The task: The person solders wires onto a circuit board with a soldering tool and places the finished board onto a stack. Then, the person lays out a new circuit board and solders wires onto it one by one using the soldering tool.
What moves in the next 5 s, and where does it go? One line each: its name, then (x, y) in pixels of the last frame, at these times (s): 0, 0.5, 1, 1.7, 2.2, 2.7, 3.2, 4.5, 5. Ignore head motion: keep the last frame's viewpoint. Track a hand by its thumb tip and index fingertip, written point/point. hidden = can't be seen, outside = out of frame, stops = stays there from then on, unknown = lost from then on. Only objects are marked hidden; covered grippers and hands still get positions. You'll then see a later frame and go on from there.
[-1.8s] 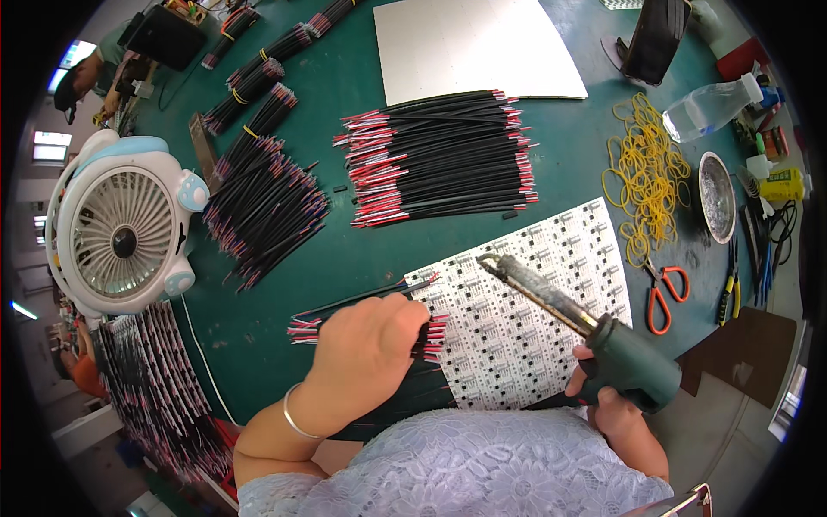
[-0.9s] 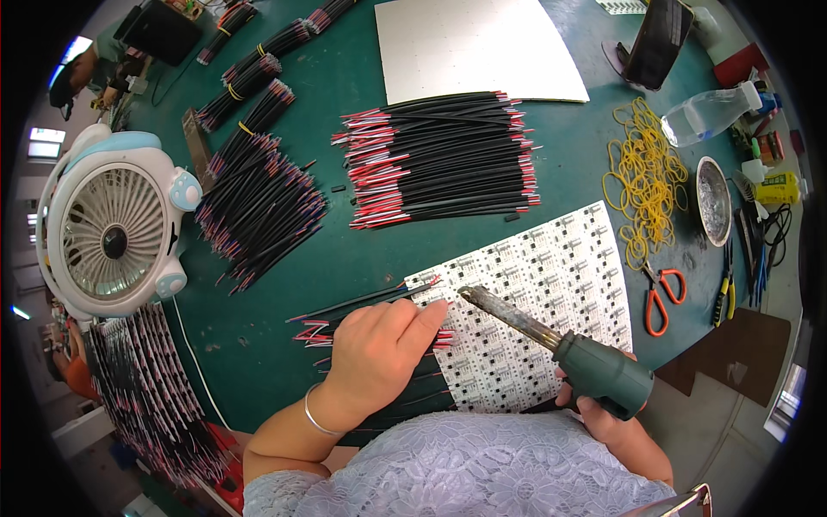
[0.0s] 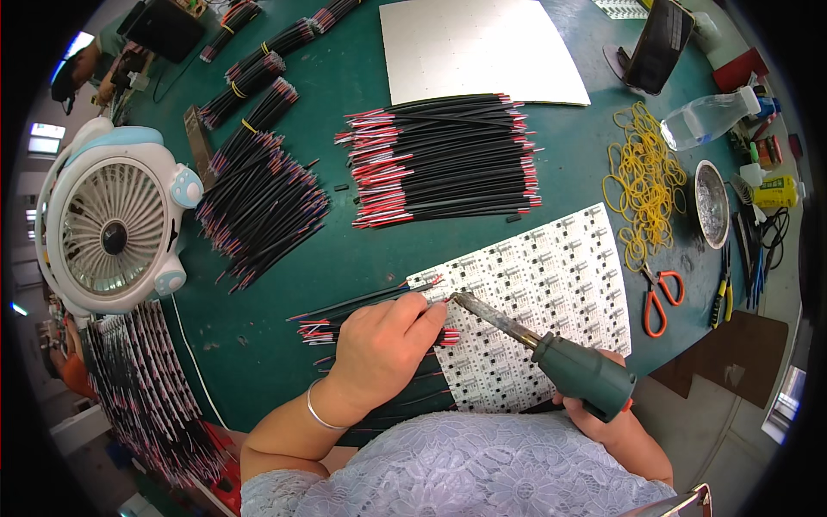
green soldering gun: (563, 361) (575, 363) (563, 360) (568, 365) (582, 364) (567, 369) (618, 347) (573, 383) (564, 381)
handful of black wires with red and white tips: (376, 333) (375, 332) (376, 333) (377, 333) (377, 333) (377, 332) (373, 333) (383, 347) (383, 352)
left hand: (426, 325)/(439, 310) (423, 323)/(437, 310) (423, 327)/(440, 309) (425, 325)/(442, 311) (424, 323)/(442, 311) (423, 322)/(441, 313) (425, 325)/(439, 312) (423, 351)/(447, 329) (427, 350)/(449, 328)
right hand: (559, 395)/(566, 361) (556, 409)/(568, 362) (554, 400)/(562, 361) (550, 410)/(562, 367) (554, 412)/(566, 365) (562, 404)/(565, 374) (608, 391)/(597, 341) (559, 418)/(567, 386) (565, 409)/(561, 389)

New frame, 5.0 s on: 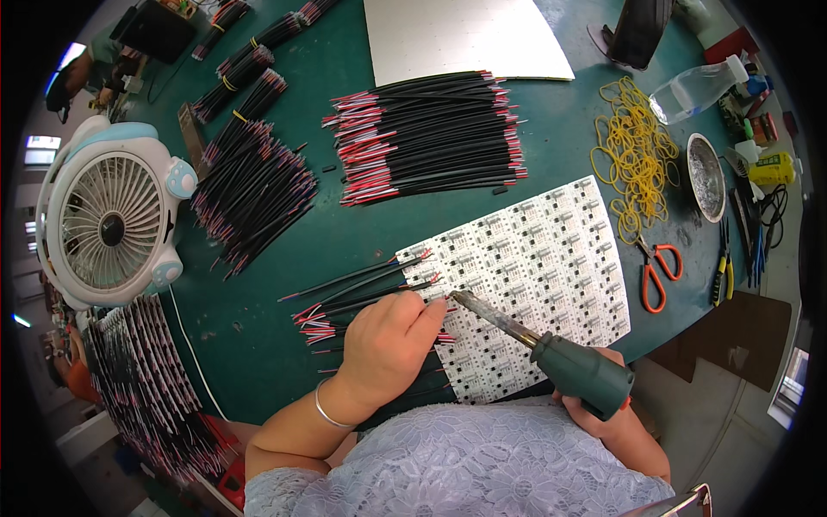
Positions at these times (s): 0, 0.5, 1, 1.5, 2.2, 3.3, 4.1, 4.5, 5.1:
green soldering gun: (562, 359) (577, 367) (564, 363) (580, 372) (562, 370) (570, 376) (561, 384) (571, 385) (555, 391)
handful of black wires with red and white tips: (375, 332) (376, 333) (376, 332) (377, 331) (377, 331) (385, 355) stops
left hand: (420, 330)/(440, 305) (420, 330)/(440, 306) (419, 332)/(442, 308) (418, 333)/(441, 309) (422, 327)/(442, 311) (428, 342)/(450, 325) stops
right hand: (564, 388)/(559, 368) (566, 393)/(561, 371) (566, 394)/(557, 372) (569, 396)/(564, 372) (560, 402)/(553, 382) (549, 404)/(554, 368) (544, 411)/(549, 380) (551, 411)/(548, 389) (548, 414)/(544, 399)

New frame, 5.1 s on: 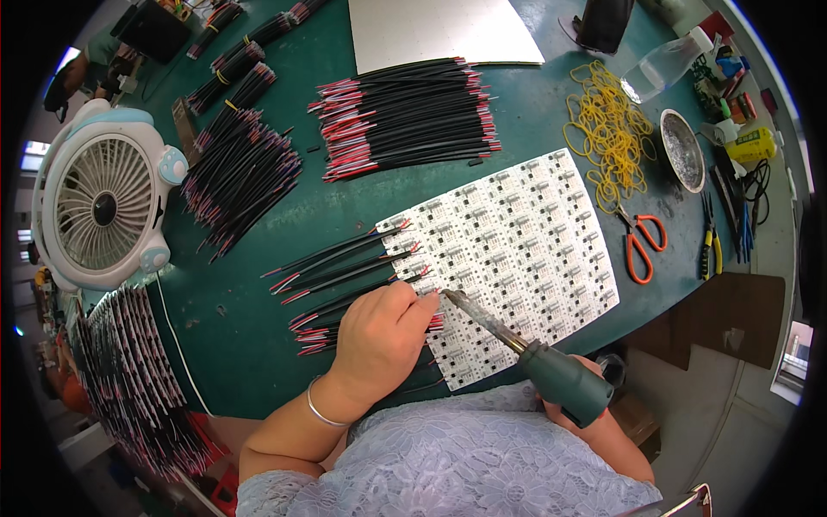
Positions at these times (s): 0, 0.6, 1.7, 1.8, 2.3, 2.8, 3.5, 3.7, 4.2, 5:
green soldering gun: (547, 367) (555, 366) (580, 370) (578, 372) (571, 372) (561, 371) (565, 375) (561, 374) (559, 374) (556, 381)
handful of black wires with red and white tips: (370, 332) (367, 330) (376, 350) stops
left hand: (411, 324)/(434, 300) (409, 320)/(431, 302) (417, 341)/(434, 324) (410, 344)/(432, 327) (409, 343)/(431, 322) (424, 335)/(440, 320) stops
right hand: (541, 392)/(535, 376) (544, 386)/(541, 368) (563, 399)/(556, 382) (563, 400)/(556, 380) (560, 396)/(556, 372) (555, 394)/(548, 373) (554, 396)/(551, 377) (552, 400)/(548, 381) stops

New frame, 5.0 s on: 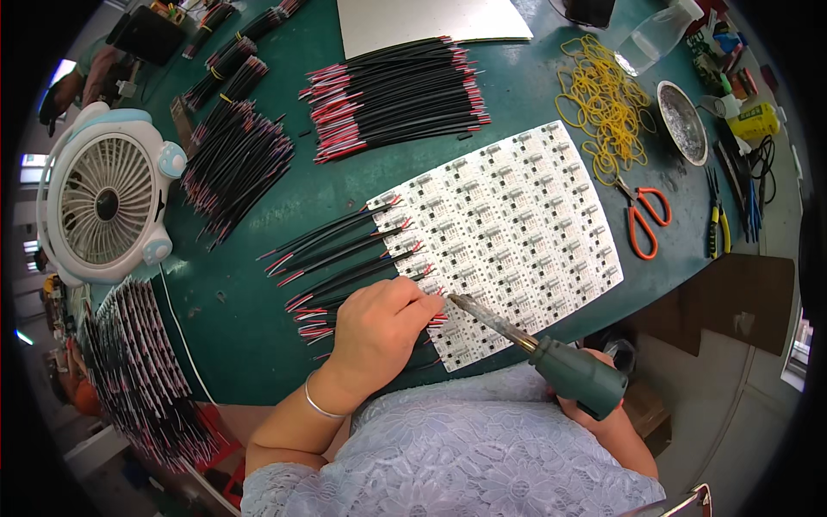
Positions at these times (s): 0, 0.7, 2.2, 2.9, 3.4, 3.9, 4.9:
green soldering gun: (560, 363) (586, 364) (567, 369) (573, 371) (566, 368) (578, 368) (623, 313)
handful of black wires with red and white tips: (371, 324) (378, 349) (382, 349) (382, 350) (382, 351) (380, 345) (378, 340)
left hand: (420, 310)/(437, 305) (419, 335)/(435, 317) (421, 346)/(443, 320) unknown
right hand: (556, 387)/(551, 370) (570, 391)/(565, 377) (562, 395)/(556, 378) (567, 393)/(560, 377) (560, 394)/(556, 375) (564, 398)/(560, 384) (616, 372)/(602, 309)

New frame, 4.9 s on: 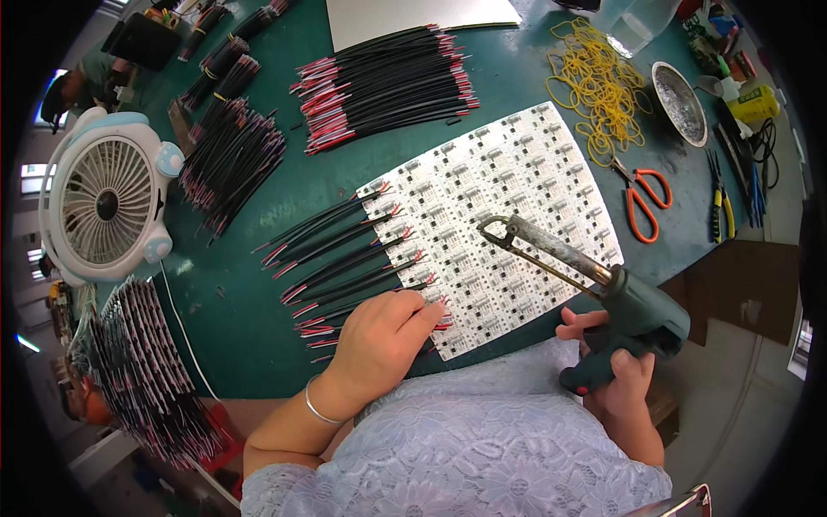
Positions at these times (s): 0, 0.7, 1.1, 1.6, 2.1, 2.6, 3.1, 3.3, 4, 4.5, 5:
green soldering gun: (623, 297) (619, 313) (576, 359) (567, 360) (578, 359) (569, 361) (579, 363) (576, 364) (586, 364) (571, 365) (616, 349)
right hand: (617, 359)/(601, 295) (607, 373)/(595, 305) (566, 388)/(561, 375) (561, 382)/(557, 372) (567, 385)/(566, 365) (563, 385)/(558, 369) (567, 387)/(565, 369) (567, 391)/(565, 372) (574, 389)/(570, 372) (566, 392)/(560, 375) (603, 393)/(601, 339)

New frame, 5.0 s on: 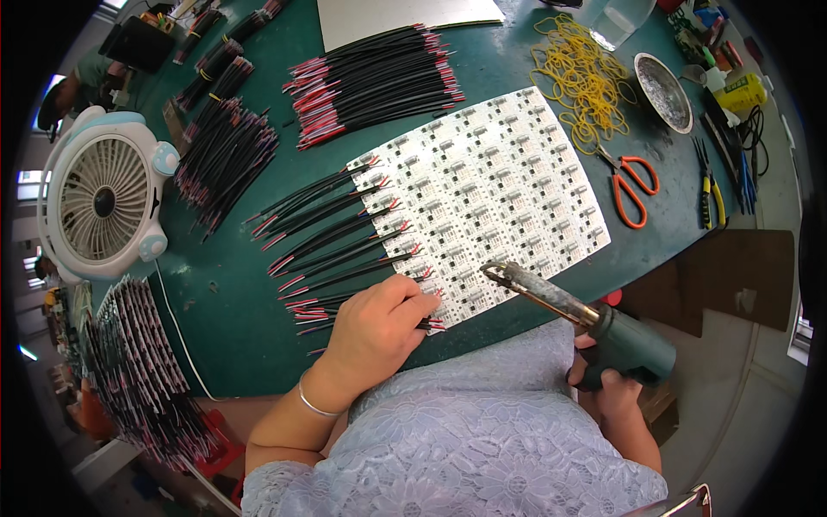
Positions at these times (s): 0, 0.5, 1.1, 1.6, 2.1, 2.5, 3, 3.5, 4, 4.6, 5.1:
green soldering gun: (610, 333) (603, 347) (575, 359) (568, 357) (579, 360) (568, 363) (579, 363) (573, 364) (573, 367) (635, 211) (631, 208)
handful of black wires with red and white tips: (367, 322) (375, 342) (382, 348) (382, 346) (382, 345) (382, 344) (381, 342) (380, 337) (380, 336) hidden hidden
left hand: (412, 323)/(433, 302) (415, 343)/(427, 333) (426, 338)/(444, 322) stops
right hand: (599, 378)/(594, 325) (600, 389)/(589, 339) (563, 389)/(568, 360) (567, 383)/(562, 366) (571, 391)/(566, 370) (565, 391)/(560, 371) (566, 394)/(564, 377) (567, 389)/(563, 379) (561, 399)/(565, 381) (633, 241)/(612, 211) (634, 238)/(613, 214)

